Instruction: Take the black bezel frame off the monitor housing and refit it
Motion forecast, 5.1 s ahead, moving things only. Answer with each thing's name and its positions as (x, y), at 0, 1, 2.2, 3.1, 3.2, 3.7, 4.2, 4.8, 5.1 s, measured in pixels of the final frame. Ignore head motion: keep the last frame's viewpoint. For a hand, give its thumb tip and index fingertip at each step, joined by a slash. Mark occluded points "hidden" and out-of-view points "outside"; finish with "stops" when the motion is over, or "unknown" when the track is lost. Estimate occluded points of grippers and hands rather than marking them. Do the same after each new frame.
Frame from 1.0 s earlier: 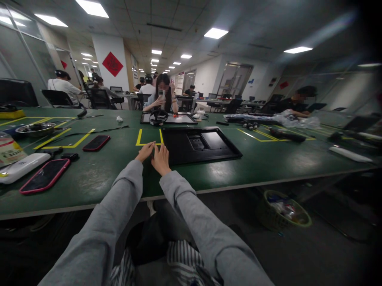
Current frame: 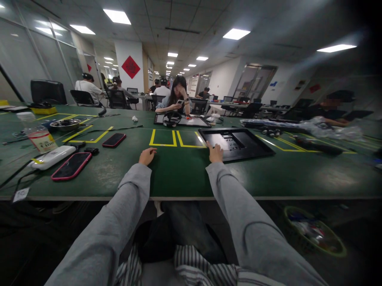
black bezel frame: (235, 143) (215, 148) (180, 147) (188, 127) (189, 127) (183, 140) (182, 145) stops
black monitor housing: (235, 144) (215, 149) (180, 148) stops
left hand: (153, 152)/(157, 150) (154, 150)/(157, 148) (145, 151)/(143, 145) (140, 142)/(132, 132) (140, 142)/(133, 132) (144, 148)/(143, 142) (144, 150)/(144, 146) stops
right hand: (212, 154)/(209, 143) (176, 154)/(176, 145) (221, 158)/(222, 153) (237, 151)/(246, 142) (237, 152)/(245, 142) (225, 156)/(225, 147) (224, 157)/(224, 150) stops

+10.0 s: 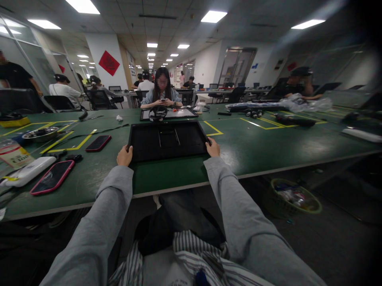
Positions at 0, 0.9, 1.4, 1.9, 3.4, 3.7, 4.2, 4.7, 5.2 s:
black bezel frame: (168, 139) (169, 126) (169, 139) (169, 139) (207, 136) (219, 134) (236, 130) (224, 134) (184, 138)
black monitor housing: (168, 140) (168, 140) (168, 140) (168, 140) (207, 137) (219, 135) (236, 131) (224, 135) (185, 139)
left hand: (131, 147)/(128, 146) (128, 143)/(125, 138) (132, 148)/(131, 147) (131, 148)/(130, 146) (153, 142)/(157, 143) (136, 144)/(140, 144) (132, 144)/(137, 145) (144, 142)/(148, 144) (150, 143)/(147, 140)
right hand: (208, 143)/(208, 138) (215, 138)/(216, 130) (210, 143)/(210, 137) (209, 143)/(209, 138) (170, 155)/(168, 143) (189, 148)/(185, 141) (217, 144)/(212, 138) (195, 146)/(192, 143) (149, 157)/(147, 145)

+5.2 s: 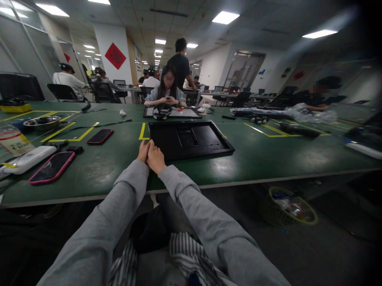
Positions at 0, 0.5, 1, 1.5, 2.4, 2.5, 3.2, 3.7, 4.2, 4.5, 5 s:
black bezel frame: (189, 139) (180, 140) (164, 139) (164, 130) (166, 139) (165, 136) (161, 119) (164, 120) (165, 138) stops
black monitor housing: (189, 140) (180, 141) (165, 140) stops
right hand: (151, 155)/(151, 143) (192, 144)/(189, 138) (205, 146)/(205, 142) (207, 141)/(209, 135) (206, 145)/(206, 140) (207, 144)/(207, 139) (209, 138)/(218, 129) (210, 139)/(215, 130) (205, 146)/(206, 141) stops

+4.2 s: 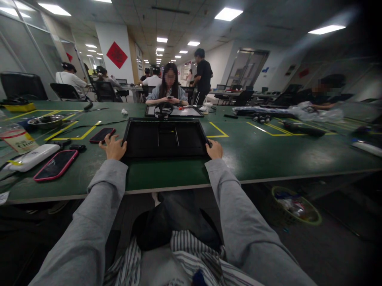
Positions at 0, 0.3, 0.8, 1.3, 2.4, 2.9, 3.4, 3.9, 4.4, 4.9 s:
black bezel frame: (167, 137) (167, 137) (167, 138) (172, 139) (197, 138) (226, 133) (216, 136) (205, 139) (180, 143) (176, 142)
black monitor housing: (168, 138) (168, 138) (168, 138) (172, 140) (198, 139) (226, 134) (218, 137) (207, 141) (179, 143) (178, 144)
left hand: (126, 142)/(126, 142) (126, 143)/(125, 142) (126, 144)/(125, 144) (135, 144)/(134, 144) (141, 139)/(144, 143) (141, 138)/(145, 144) (142, 138)/(146, 144) (143, 139)/(145, 143) (142, 144)/(140, 141) (140, 145)/(138, 140)
right hand: (207, 144)/(208, 140) (207, 146)/(207, 141) (207, 146)/(208, 142) (214, 146)/(215, 142) (155, 149)/(155, 141) (205, 145)/(199, 138) unknown

